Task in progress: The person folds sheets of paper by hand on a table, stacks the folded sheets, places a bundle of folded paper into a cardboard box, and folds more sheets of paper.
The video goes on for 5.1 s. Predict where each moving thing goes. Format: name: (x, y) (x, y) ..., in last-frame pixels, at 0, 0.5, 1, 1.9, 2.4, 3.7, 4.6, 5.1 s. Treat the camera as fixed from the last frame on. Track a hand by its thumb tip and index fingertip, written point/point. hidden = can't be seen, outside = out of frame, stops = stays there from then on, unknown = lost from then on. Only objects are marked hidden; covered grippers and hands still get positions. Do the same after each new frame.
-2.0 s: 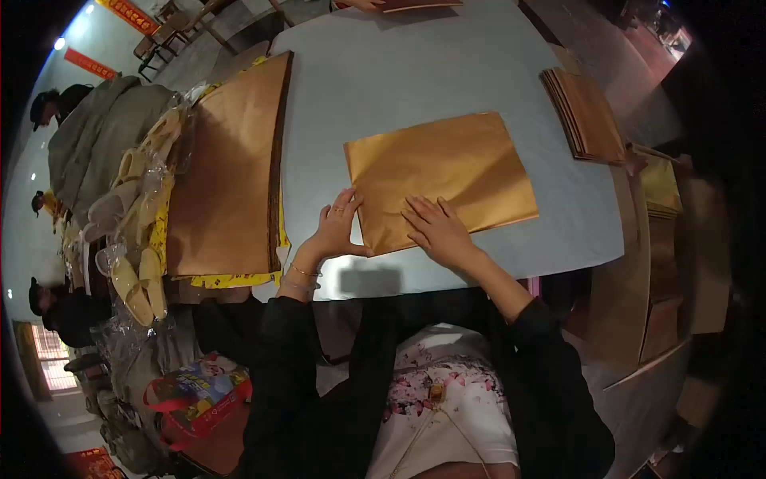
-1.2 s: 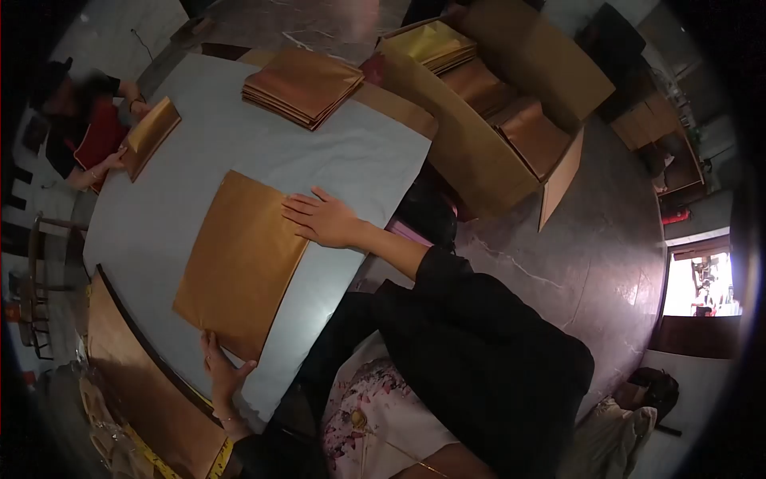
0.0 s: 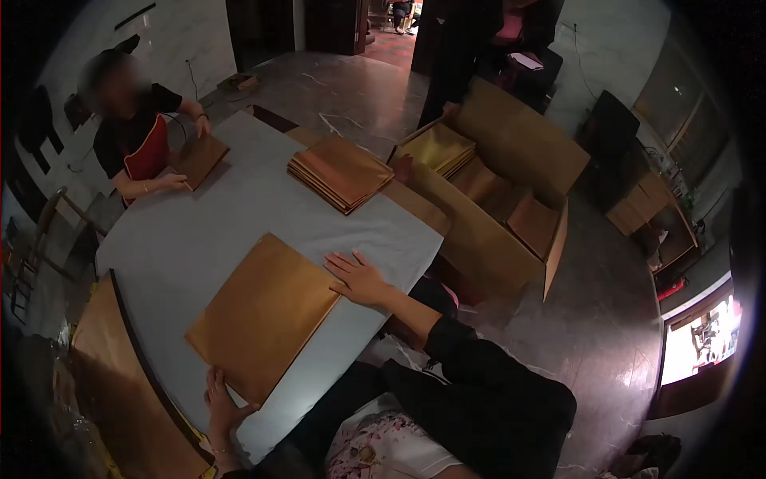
gold paper sheet: (263, 319) (257, 323) (273, 322) (280, 317) (279, 306) (275, 314) (274, 306) (270, 313)
left hand: (258, 411)/(217, 372) (260, 405)/(218, 368) (301, 406)/(250, 384) (315, 403)/(256, 385) (324, 385)/(266, 374) (272, 375)/(224, 369) (306, 351)/(266, 353) (307, 350)/(264, 353)
right hand: (332, 287)/(327, 262) (319, 288)/(314, 266) (284, 399)/(261, 384) (434, 218)/(434, 209) (314, 374)/(297, 352) (315, 371)/(296, 349) (326, 321)/(312, 300) (317, 270)/(312, 244)

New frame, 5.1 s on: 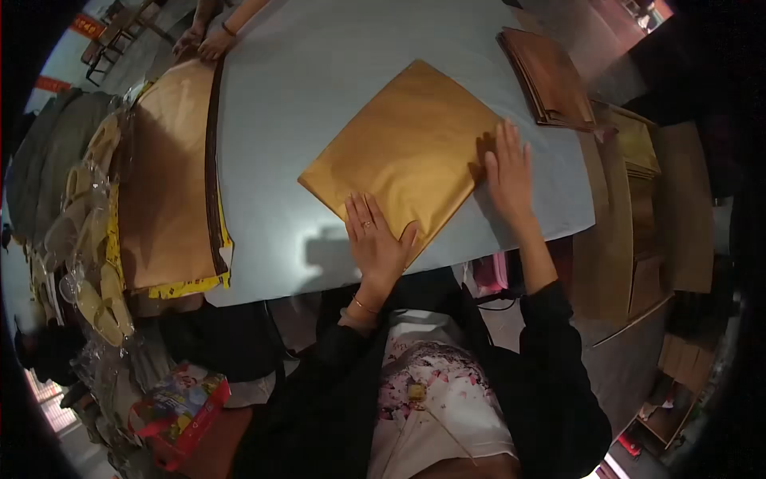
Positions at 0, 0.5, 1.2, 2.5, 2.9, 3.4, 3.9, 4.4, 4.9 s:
gold paper sheet: (405, 159) (396, 168) (396, 160) (394, 218) (394, 218) (389, 163) (389, 172) (375, 185) (418, 204)
left hand: (413, 223)/(365, 196) (413, 222)/(363, 196) (409, 220)/(363, 195) (331, 297)/(325, 294) (342, 238)/(356, 207) (319, 217)/(331, 205) (330, 222)/(325, 224) (255, 244)/(259, 233) (441, 137)/(434, 116)
right hand: (487, 155)/(501, 126) (442, 107)/(438, 87) (418, 228)/(403, 195) (456, 260)/(429, 245) (464, 257)/(437, 240) (456, 165)/(453, 176) (464, 166)/(462, 175) (522, 221)/(511, 212) (451, 269)/(442, 265)

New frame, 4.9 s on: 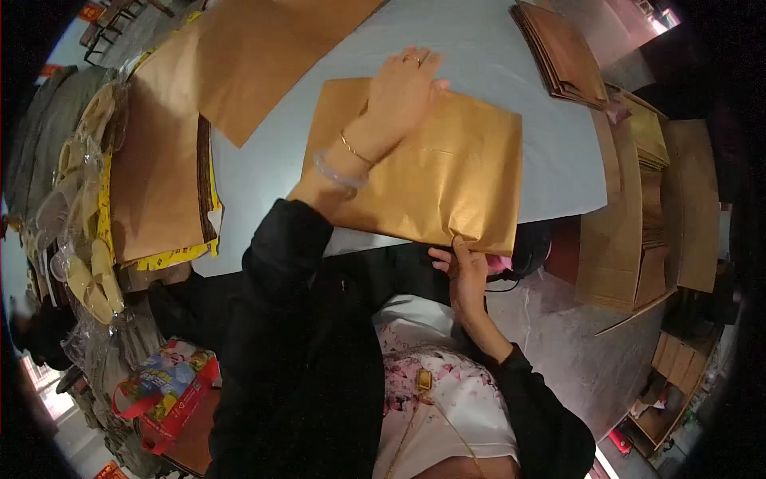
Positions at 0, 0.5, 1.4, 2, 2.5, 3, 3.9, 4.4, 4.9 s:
gold paper sheet: (425, 165) (432, 161) (425, 143) (422, 141) (401, 135) (379, 136) (379, 137) (377, 135) (372, 136)
left hand: (452, 92)/(445, 72) (443, 205)/(435, 170) (359, 177)/(332, 151) (415, 199)/(389, 165) (422, 201)/(396, 166) (383, 215)/(400, 193) (402, 249)/(409, 221) stops
right hand: (459, 238)/(449, 234) (500, 240)/(489, 233) (510, 231)/(499, 224) (508, 233)/(498, 223) (457, 203)/(469, 164) (325, 198)/(328, 161) (331, 197)/(311, 175) (325, 199)/(306, 175) (320, 199)/(309, 167)

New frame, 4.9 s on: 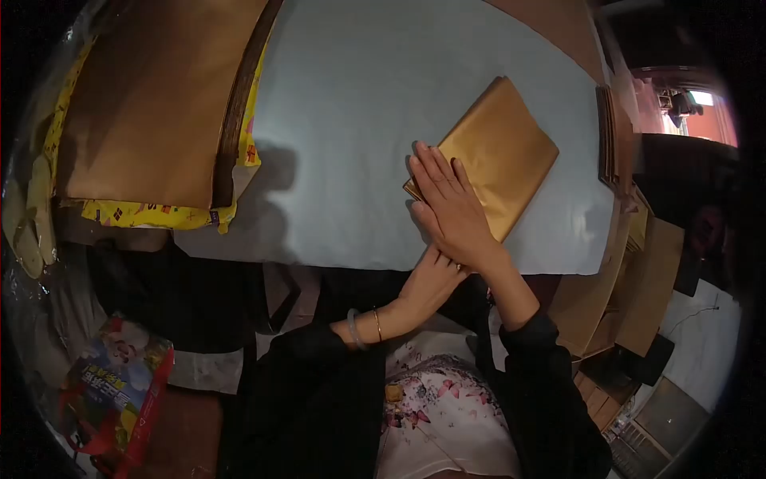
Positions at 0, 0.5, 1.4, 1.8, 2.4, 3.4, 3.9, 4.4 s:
gold paper sheet: (488, 159) (490, 158) (503, 165) (510, 164) (502, 171) (500, 171) (495, 186) (493, 200)
left hand: (456, 277)/(473, 252) (460, 294)/(477, 275) (423, 194)/(421, 178) (428, 197)/(429, 190) (436, 198)/(438, 176) (444, 215)/(446, 164) (461, 233)/(434, 166) (458, 206)/(446, 148)
right hand: (414, 206)/(414, 160) (416, 206)/(413, 160) (417, 204)/(439, 156) (436, 207)/(450, 152) (463, 188)/(471, 153) (462, 187)/(471, 152) (431, 176)/(425, 137) (499, 143)/(488, 92)

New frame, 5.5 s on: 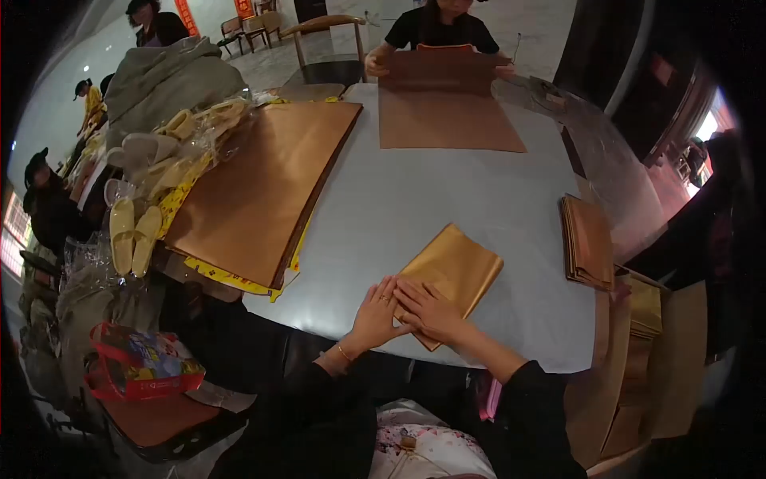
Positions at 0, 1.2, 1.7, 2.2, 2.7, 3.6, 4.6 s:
gold paper sheet: (448, 280) (446, 287) (453, 290) (451, 284) (459, 295) (462, 294) (444, 280)
left hand: (415, 328)/(400, 282) (408, 327)/(405, 284) (415, 314)/(408, 277) (424, 321)/(416, 285) (442, 329)/(440, 293) unknown
right hand: (407, 318)/(399, 296) (471, 273)/(485, 255) (430, 355)/(460, 333) (435, 335)/(446, 320) (441, 333)/(445, 328) (436, 337)/(451, 314) (451, 337)/(456, 326)

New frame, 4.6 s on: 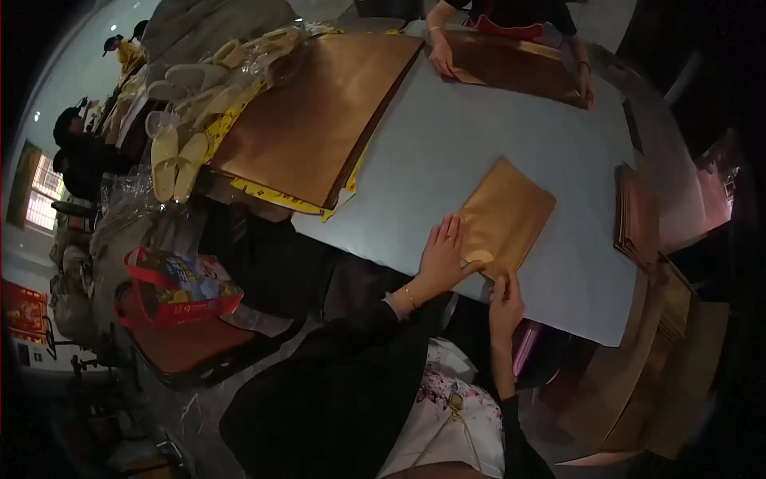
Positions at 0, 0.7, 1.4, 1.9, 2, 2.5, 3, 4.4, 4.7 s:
gold paper sheet: (503, 219) (505, 228) (519, 231) (521, 237) (520, 236) (516, 234) (524, 241) (515, 227) (516, 226)
left hand: (482, 266)/(460, 219) (467, 265)/(462, 219) (468, 256)/(478, 223) (471, 276)/(483, 226) (469, 273)/(483, 223) (468, 269)/(486, 225) (467, 263)/(489, 228) stops
right hand: (501, 279)/(507, 270) (488, 291)/(480, 283) (482, 291)/(509, 268) (484, 282)/(504, 267) (480, 279)/(503, 266) (475, 279)/(499, 261) (488, 288)/(507, 276) (492, 279)/(486, 269) (491, 278)/(484, 265)

